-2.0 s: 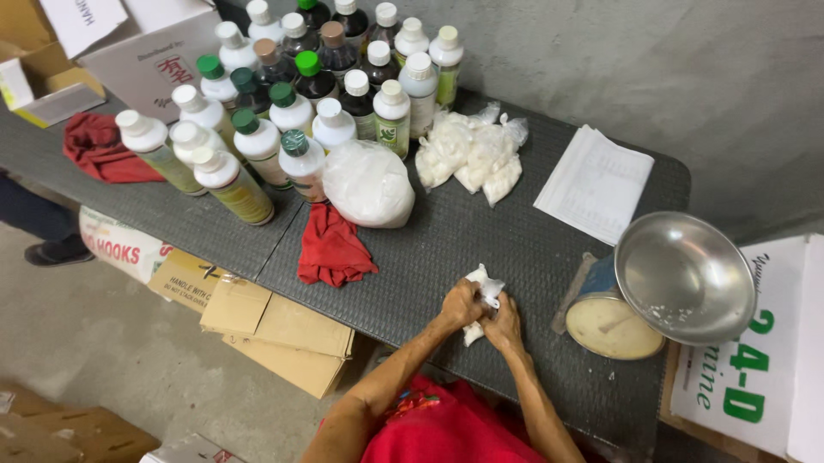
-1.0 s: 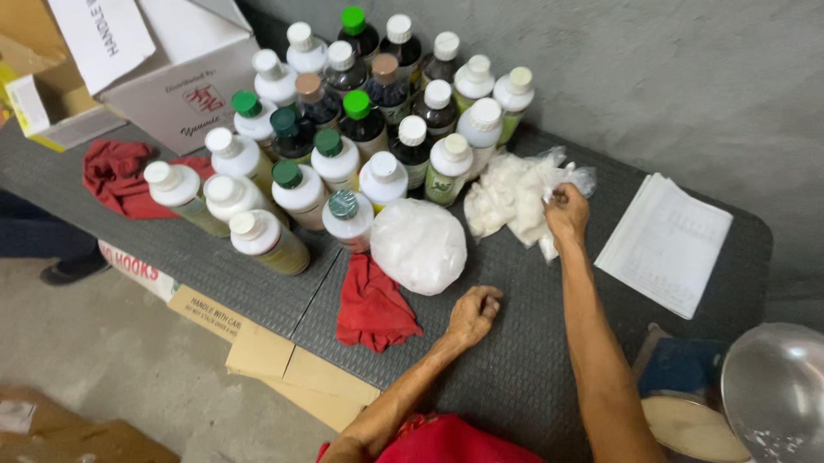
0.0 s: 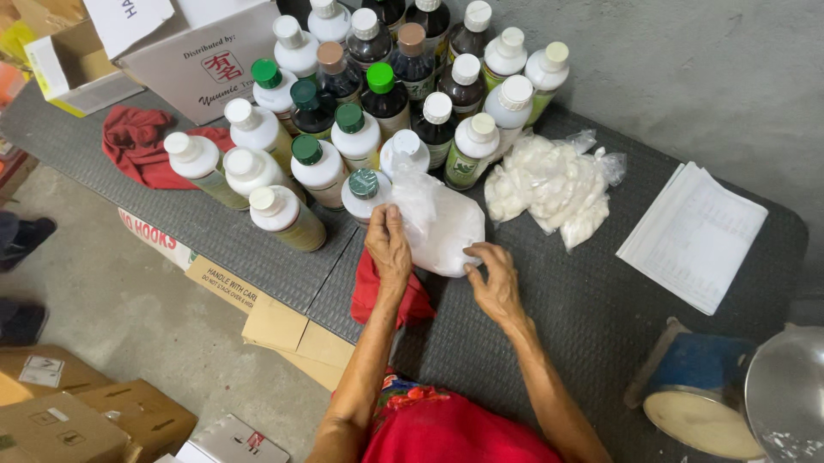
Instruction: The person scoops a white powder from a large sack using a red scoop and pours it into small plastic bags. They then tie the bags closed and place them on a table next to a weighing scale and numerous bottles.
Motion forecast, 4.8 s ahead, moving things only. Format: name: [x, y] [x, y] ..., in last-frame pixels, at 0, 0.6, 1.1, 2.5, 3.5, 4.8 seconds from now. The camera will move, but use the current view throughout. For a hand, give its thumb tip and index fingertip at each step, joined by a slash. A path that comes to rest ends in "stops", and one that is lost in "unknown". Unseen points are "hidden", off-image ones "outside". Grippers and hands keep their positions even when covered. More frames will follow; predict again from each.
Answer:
clear plastic bag: [415, 203] [575, 276] [627, 432] outside outside outside
left hand: [393, 209]/[398, 211] [454, 256]/[464, 259] [586, 404]/[590, 383] [636, 418]/[619, 384] outside outside
right hand: [465, 266]/[465, 248] [628, 291]/[622, 293] outside/[681, 455] outside outside outside

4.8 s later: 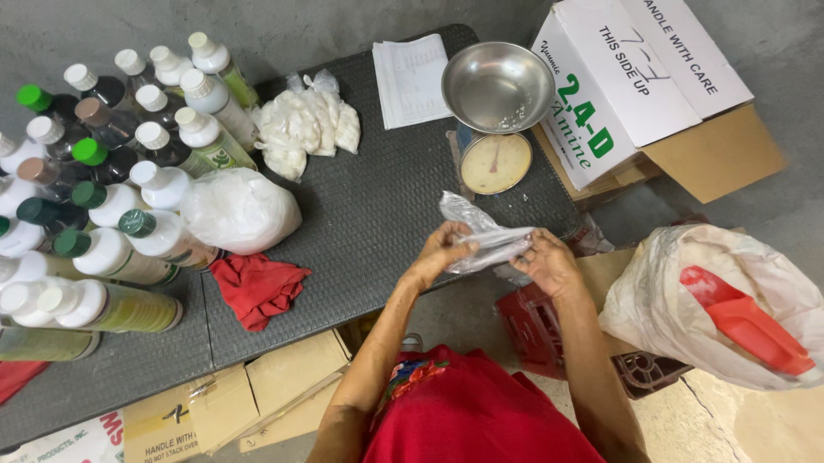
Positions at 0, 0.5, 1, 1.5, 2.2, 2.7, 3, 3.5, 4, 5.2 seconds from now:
clear plastic bag: [487, 242] [483, 229] [494, 241] [513, 241] [567, 278] [586, 257] [629, 247] [661, 228] [662, 221] [662, 228]
red plastic scoop: [743, 320] [743, 320] [743, 320] [743, 320] [743, 320] [755, 331] [735, 323] [751, 305] [724, 293] [738, 307]
left hand: [470, 247]/[468, 235] [451, 219]/[454, 204] [474, 230]/[479, 224] [484, 242]/[494, 232] [536, 254]/[547, 253] [573, 250]/[579, 242] [637, 262]/[635, 251] [698, 260]/[682, 242] [694, 251]/[684, 242] [697, 251]/[687, 242]
right hand: [533, 231]/[526, 234] [506, 252]/[506, 248] [532, 222]/[526, 220] [533, 255]/[553, 225] [600, 292]/[606, 277] [756, 360]/[788, 340] [741, 356]/[769, 339] [760, 331]/[771, 321] [722, 320]/[734, 310] [739, 334]/[753, 333]

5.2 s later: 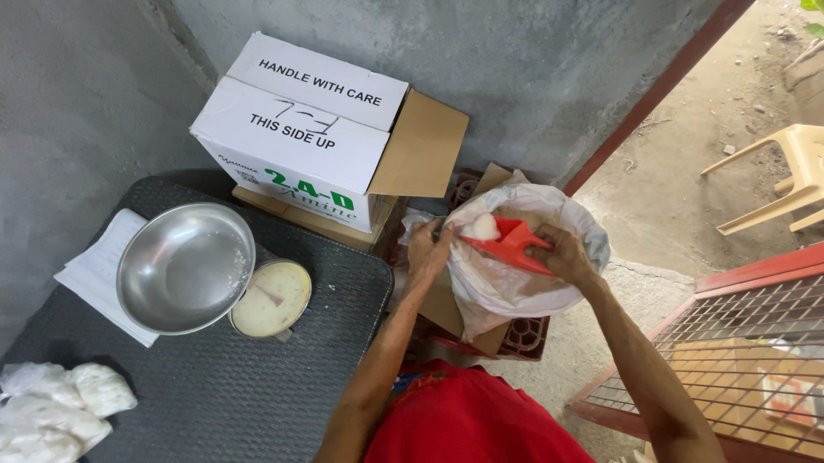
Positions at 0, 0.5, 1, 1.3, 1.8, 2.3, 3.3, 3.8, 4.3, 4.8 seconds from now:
clear plastic bag: [418, 228] [420, 230] [438, 229] [472, 208] [562, 201] [519, 227] [213, 275] [200, 273] [203, 258] [199, 263]
red plastic scoop: [507, 242] [547, 249] [573, 268] [590, 273] [611, 263] [558, 260] [272, 248] [226, 249] [188, 233] [185, 240]
left hand: [452, 226]/[443, 219] [422, 223]/[408, 202] [422, 205]/[417, 200] [486, 193]/[478, 193] [582, 195]/[573, 191] [534, 244]/[532, 227] [181, 276]/[182, 253] [163, 268]/[166, 250] [161, 263]/[167, 249] [147, 256]/[161, 242]
right hand: [526, 253]/[532, 243] [569, 263]/[575, 256] [597, 283]/[602, 276] [621, 289]/[627, 286] [639, 282]/[645, 278] [576, 276]/[585, 271] [295, 253]/[300, 229] [238, 250]/[232, 231] [191, 225]/[175, 226] [185, 229]/[175, 236]

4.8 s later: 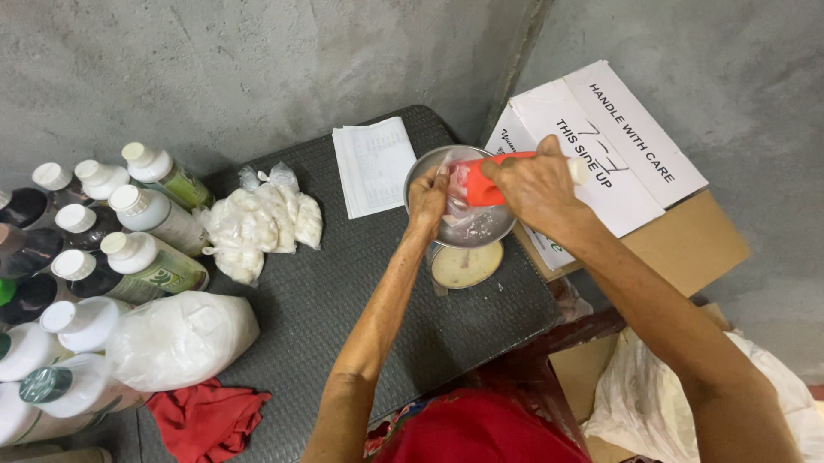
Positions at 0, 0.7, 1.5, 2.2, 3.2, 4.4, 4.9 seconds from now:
clear plastic bag: [463, 199] [467, 182] [451, 202] [445, 203] [461, 200] [445, 198] [443, 194]
red plastic scoop: [489, 180] [497, 175] [472, 193] [474, 191] [492, 187] [761, 382] [771, 448]
left hand: [445, 169]/[454, 167] [462, 132]/[473, 135] [444, 174]/[451, 167] [433, 179]/[439, 171] [431, 183]/[438, 181] [501, 219]/[483, 188] [653, 377]/[648, 337]
right hand: [508, 175]/[495, 174] [523, 166]/[504, 162] [493, 196]/[478, 182] [495, 197]/[487, 180] [529, 197]/[519, 178] [800, 433]/[818, 428] outside

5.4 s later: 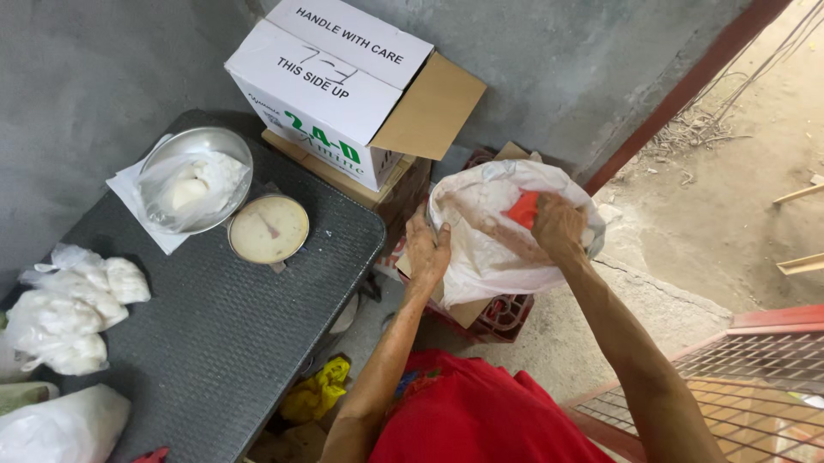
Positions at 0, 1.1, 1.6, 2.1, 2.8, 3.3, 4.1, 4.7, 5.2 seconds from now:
clear plastic bag: [191, 188] [191, 188] [191, 188] [191, 188] [190, 177] [204, 174] [190, 170] [186, 168] [167, 174]
red plastic scoop: [525, 210] [516, 213] [515, 208] [538, 186] [360, 144] [256, 155] [222, 132] [221, 135] [254, 131]
left hand: [447, 228]/[422, 204] [445, 216]/[431, 197] [421, 234]/[403, 214] [406, 241]/[402, 219] [136, 189]/[85, 174] [134, 151]/[139, 148] [125, 146]/[137, 143] [123, 151]/[131, 141] [111, 175]/[72, 164]
right hand: [535, 216]/[542, 208] [524, 213]/[532, 206] [518, 224]/[530, 212] [541, 211]/[555, 206] [329, 164]/[338, 150] [211, 166]/[217, 146] [150, 137]/[142, 141] [161, 146]/[149, 151] [219, 153]/[224, 136]

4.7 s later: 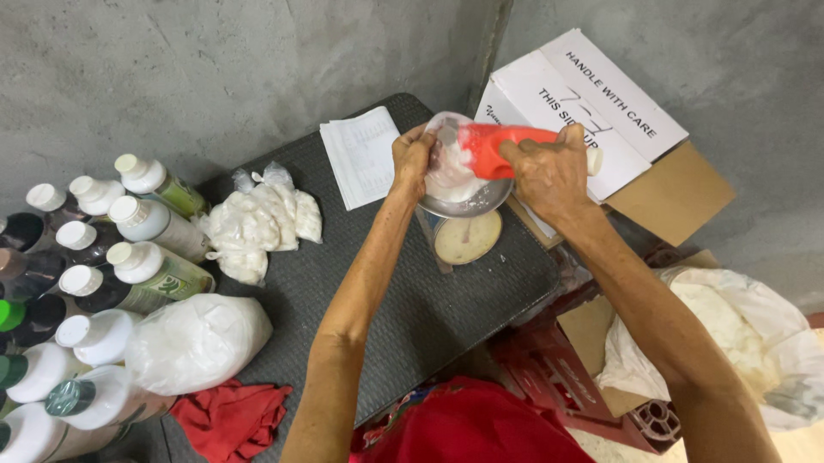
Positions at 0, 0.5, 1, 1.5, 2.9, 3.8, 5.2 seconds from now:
clear plastic bag: [451, 163] [455, 168] [443, 168] [443, 168] [443, 168] [458, 164] [381, 288]
red plastic scoop: [497, 149] [525, 159] [768, 323] [721, 342] [706, 322] [706, 322] hidden
left hand: [432, 131]/[439, 125] [430, 152]/[405, 128] [625, 278]/[630, 269] [720, 361]/[719, 335] [504, 281]/[503, 261] [425, 150]/[437, 150] [353, 291]/[358, 290]
right hand: [520, 158]/[508, 157] [563, 187]/[580, 174] outside [808, 357]/[813, 338] [582, 237]/[571, 220] [482, 140]/[477, 137] [402, 267]/[398, 264]

